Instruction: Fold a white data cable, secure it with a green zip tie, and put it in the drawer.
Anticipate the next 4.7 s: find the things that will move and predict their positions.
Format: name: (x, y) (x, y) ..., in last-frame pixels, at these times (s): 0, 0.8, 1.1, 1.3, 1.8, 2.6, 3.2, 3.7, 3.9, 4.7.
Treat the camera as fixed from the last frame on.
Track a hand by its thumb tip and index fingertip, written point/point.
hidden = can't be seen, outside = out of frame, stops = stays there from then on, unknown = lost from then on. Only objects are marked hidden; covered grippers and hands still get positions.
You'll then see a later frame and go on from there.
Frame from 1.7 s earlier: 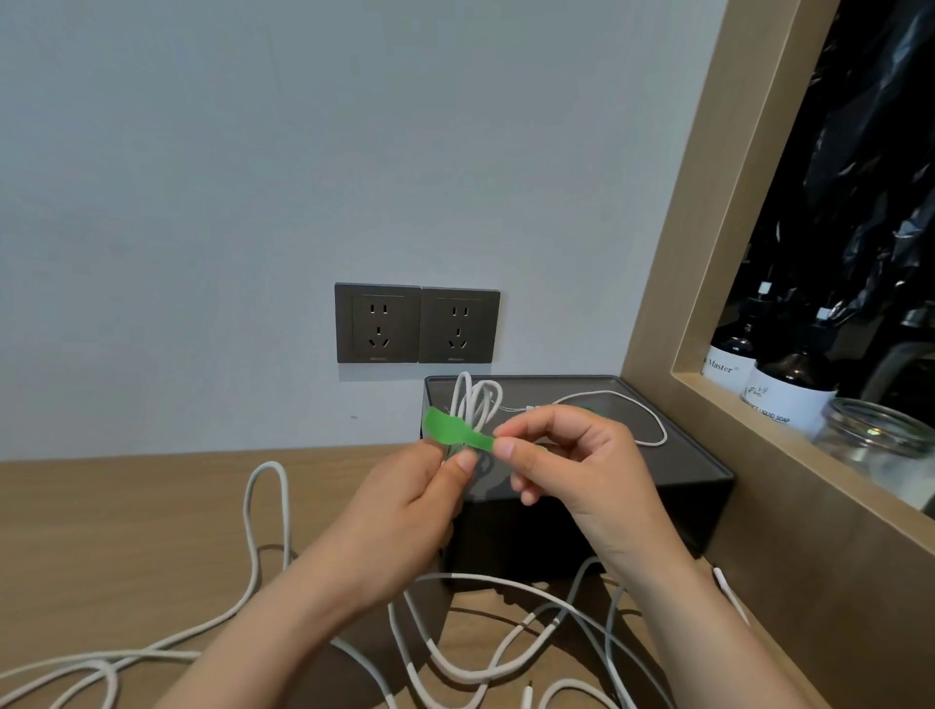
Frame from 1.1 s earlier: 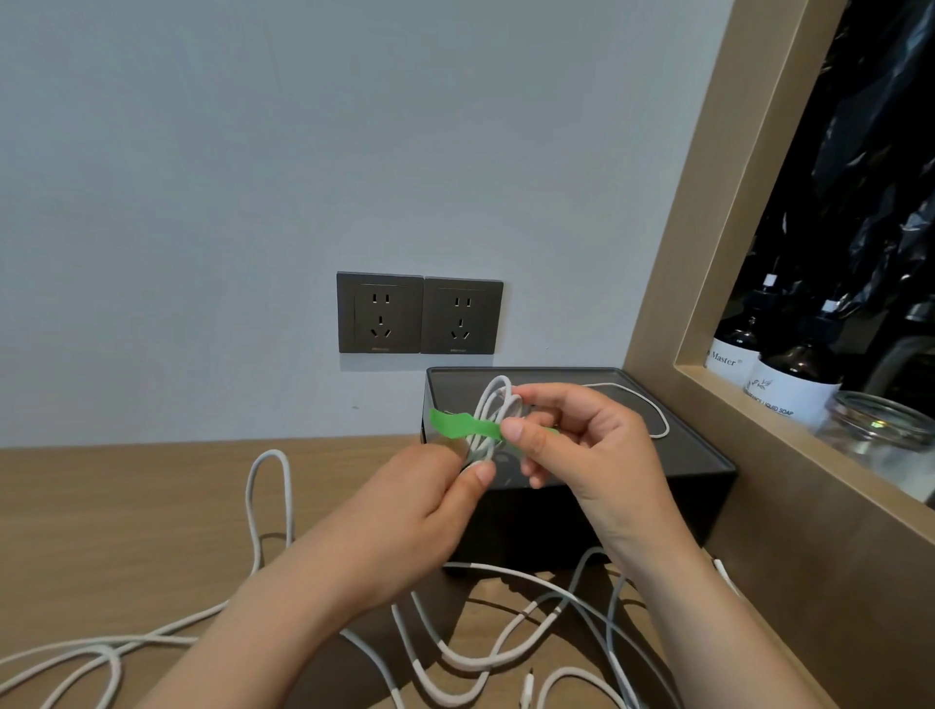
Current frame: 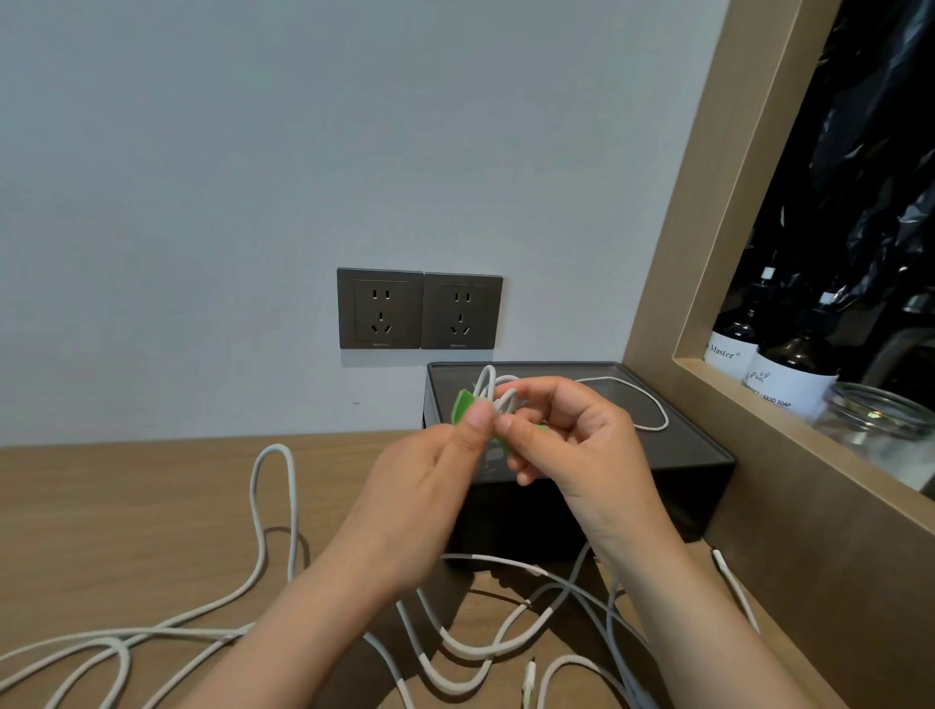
folded white data cable: (488, 409) (481, 410) (469, 414) (466, 415) (482, 429) (482, 423) (478, 423) (463, 410) (471, 411) (488, 433)
green cable tie: (466, 406) (474, 435) (466, 428) (468, 427) (476, 441) (472, 427) (465, 426) (461, 418) (467, 418) (498, 423)
left hand: (484, 405)/(469, 487) (461, 411)/(472, 479) (439, 400)/(463, 468) (439, 399)/(467, 465) (455, 407)/(479, 481) (442, 393)/(452, 424) (441, 395)/(455, 423) (421, 382)/(435, 406) (433, 386)/(451, 408) (485, 411)/(502, 442)
right hand: (498, 423)/(492, 398) (493, 427)/(492, 397) (491, 435)/(500, 407) (497, 433)/(501, 409) (502, 447)/(482, 367) (501, 433)/(506, 396) (495, 433)/(503, 389) (485, 431)/(516, 353) (493, 429)/(512, 377) (515, 414)/(525, 356)

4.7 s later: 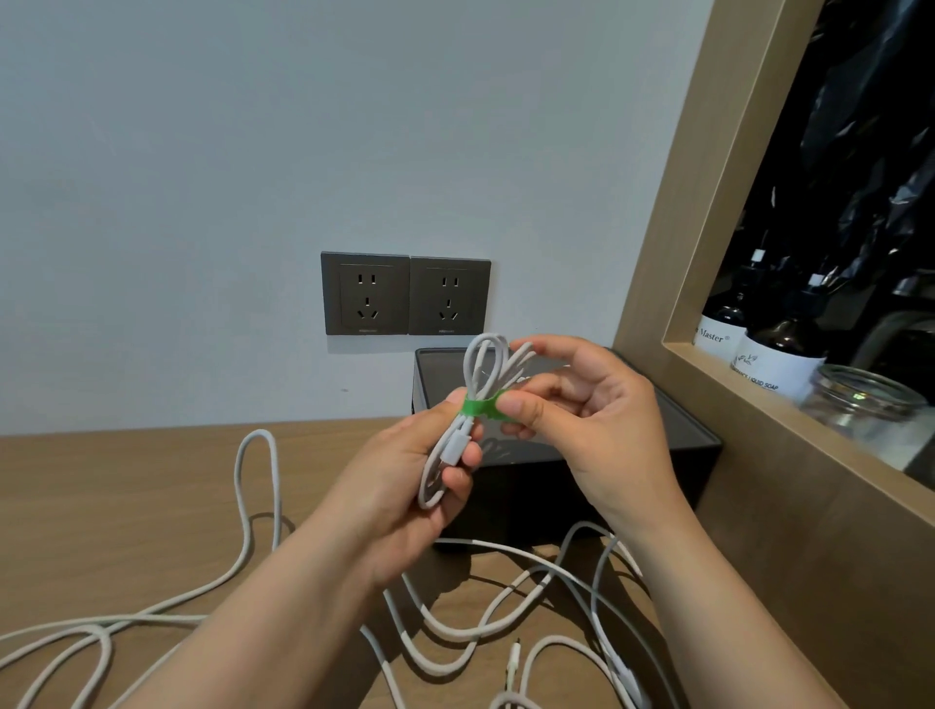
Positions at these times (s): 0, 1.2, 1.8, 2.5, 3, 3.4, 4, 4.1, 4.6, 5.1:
folded white data cable: (470, 417) (468, 417) (470, 408) (470, 411) (470, 405) (481, 410) (477, 407) (474, 408) (459, 393) (466, 395)
green cable tie: (481, 406) (481, 405) (483, 394) (484, 395) (484, 388) (491, 392) (482, 393) (477, 392) (452, 370) (454, 371)
left hand: (467, 395)/(485, 425) (478, 396)/(494, 418) (433, 355)/(497, 413) (464, 389)/(474, 442) (472, 394)/(473, 395) (480, 395)/(506, 427) (475, 407)/(481, 443) (467, 403)/(472, 437) (450, 388)/(458, 436) (452, 393)/(468, 437)
right hand: (498, 397)/(508, 339) (506, 398)/(505, 352) (512, 390)/(508, 352) (508, 392)/(512, 349) (511, 386)/(514, 341) (510, 384)/(516, 340) (500, 386)/(513, 345) (498, 390)/(509, 347) (529, 371)/(522, 359) (499, 397)/(488, 385)

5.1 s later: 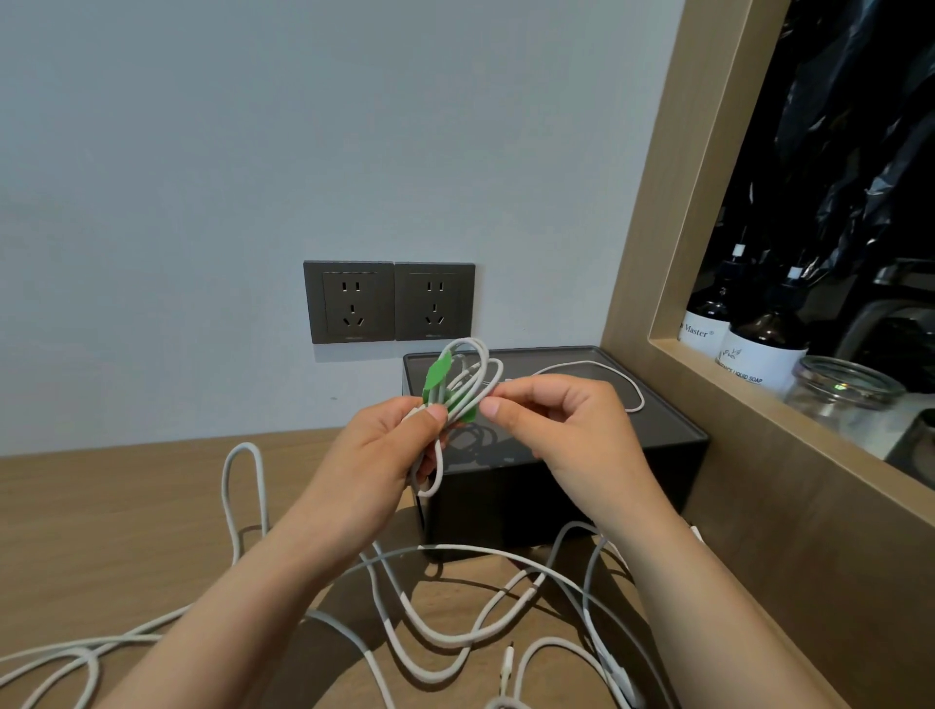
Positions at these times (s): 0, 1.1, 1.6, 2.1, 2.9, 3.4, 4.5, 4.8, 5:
folded white data cable: (451, 401) (446, 403) (451, 405) (445, 402) (453, 401) (441, 401) (435, 419) stops
green cable tie: (438, 377) (443, 401) (447, 405) (461, 424) (469, 426) (464, 419) (446, 397) (450, 405) (449, 410)
left hand: (438, 399)/(455, 442) (445, 406)/(452, 444) (450, 410)/(457, 445) (449, 406)/(455, 435) (457, 415)/(446, 450) (445, 401)/(452, 440) stops
right hand: (484, 401)/(473, 390) (477, 402)/(469, 401) (476, 407)/(465, 410) (473, 415)/(460, 427) (481, 414)/(468, 427) (484, 415)/(475, 431) (452, 367)/(444, 373) (473, 395)/(459, 397) (472, 401)/(459, 399)

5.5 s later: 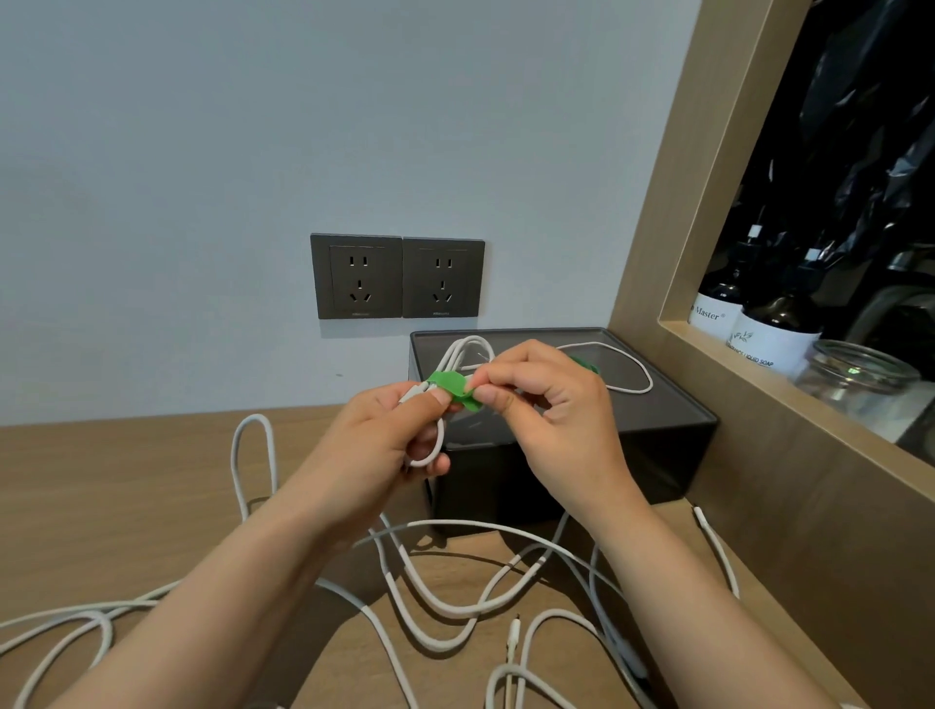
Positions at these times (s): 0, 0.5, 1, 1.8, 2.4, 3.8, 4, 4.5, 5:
folded white data cable: (441, 398) (445, 392) (460, 374) (583, 388) (544, 463) (540, 466) (539, 465) (531, 458) (410, 425)
green cable tie: (453, 386) (455, 385) (469, 375) (584, 362) (544, 439) (540, 442) (539, 441) (534, 436) (415, 398)
dark gray drawer: hidden hidden hidden (425, 435) (421, 422) (364, 437) (356, 437) (313, 437) (299, 442)
left hand: (446, 384)/(462, 415) (443, 366)/(457, 402) (451, 360)/(478, 382) (404, 361)/(418, 378) (442, 411)/(434, 434) (342, 426)/(342, 441) (323, 426)/(328, 437) (232, 426)/(248, 445) (208, 444)/(224, 460)
right hand: (478, 383)/(465, 376) (477, 389)/(463, 374) (482, 380)/(471, 383) (602, 355)/(584, 380) (559, 427)/(537, 449) (562, 430)/(541, 451) (554, 420)/(540, 447) (555, 417)/(541, 447) (448, 376)/(441, 411)

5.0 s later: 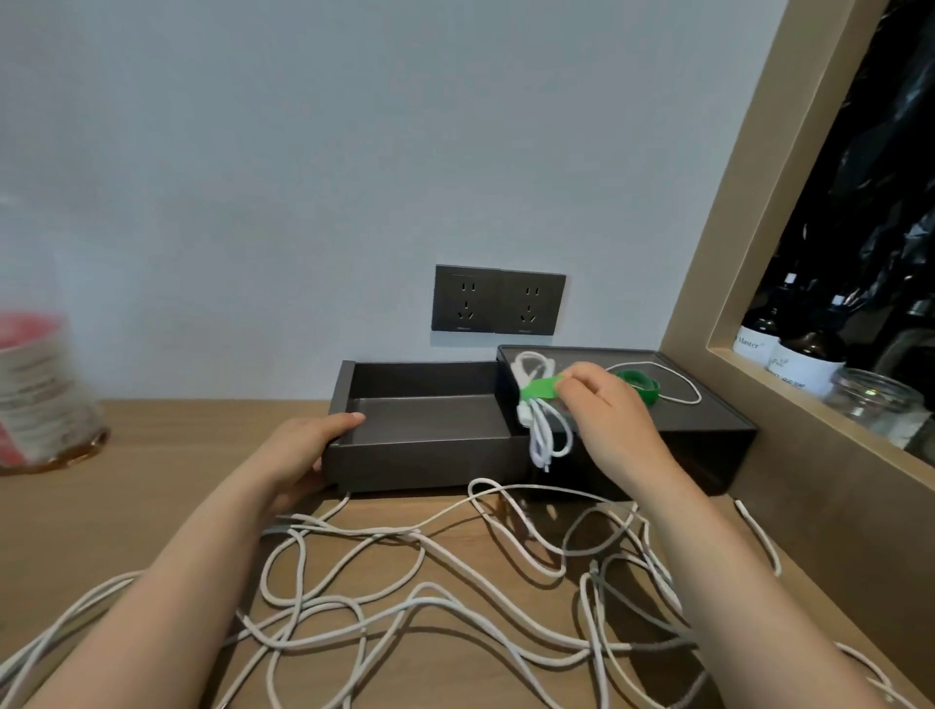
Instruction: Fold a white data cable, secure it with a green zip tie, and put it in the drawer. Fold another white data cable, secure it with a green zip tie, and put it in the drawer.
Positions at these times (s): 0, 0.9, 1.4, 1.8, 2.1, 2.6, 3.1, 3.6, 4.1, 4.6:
folded white data cable: (541, 406) (394, 411) (372, 413) stops
green cable tie: (541, 389) (395, 400) (377, 402) stops
long white data cable: (533, 487) (533, 487) (533, 487) (533, 487) (533, 487) (533, 487) (533, 487) (533, 487) (574, 524) (702, 552)
left hand: (366, 418)/(370, 433) (334, 393)/(349, 439) (340, 395)/(348, 439) (350, 426)/(315, 435) (396, 470)/(357, 433) outside/(559, 650) outside outside outside outside
right hand: (560, 376)/(552, 401) (412, 398)/(410, 405) (401, 392)/(407, 406) (481, 422)/(477, 432) (597, 542)/(593, 545) outside outside (708, 708)/(697, 684) outside outside

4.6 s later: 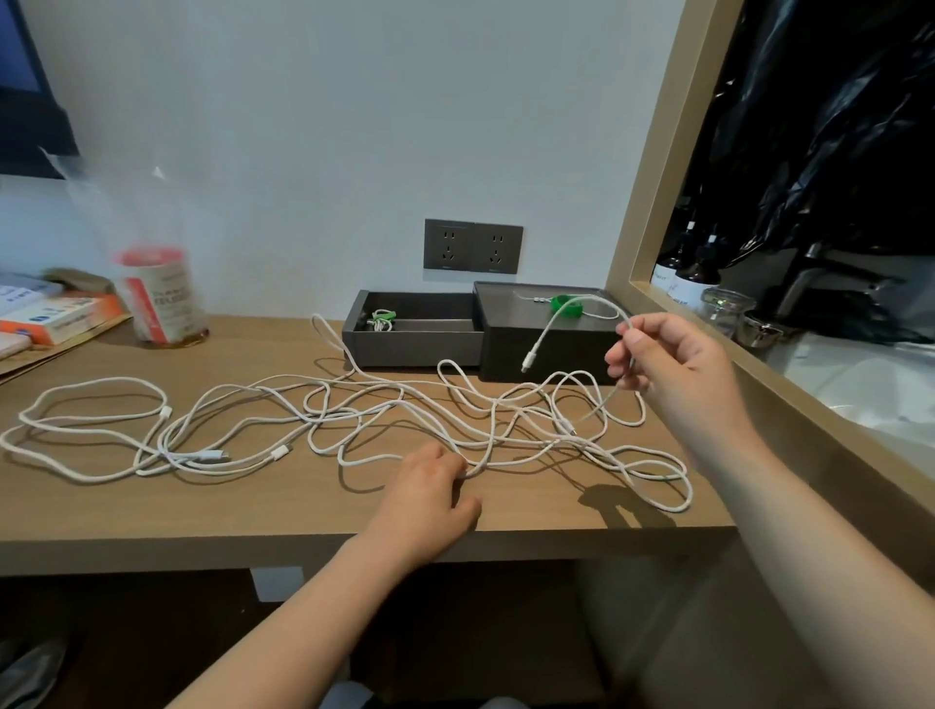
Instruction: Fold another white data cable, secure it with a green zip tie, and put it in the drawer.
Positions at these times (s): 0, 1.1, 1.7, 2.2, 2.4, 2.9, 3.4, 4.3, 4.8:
long white data cable: (570, 389) (513, 384) (595, 336) (614, 340) (528, 344) (470, 349) (483, 376) (493, 353) (494, 358)
left hand: (486, 481)/(472, 465) (413, 338)/(436, 367) (539, 460)/(532, 438) (539, 430)/(530, 435) (513, 369)/(516, 390) (452, 306)/(472, 322) (420, 319)/(440, 334) (426, 349)/(450, 366) (420, 377)/(446, 372)
right hand: (630, 332)/(611, 330) (628, 449)/(626, 464) (674, 327)/(649, 330) (718, 306)/(685, 307) (703, 338)/(664, 332) (507, 435)/(499, 406) (548, 351)/(581, 379) (606, 336)/(586, 348) (606, 377)/(618, 346)

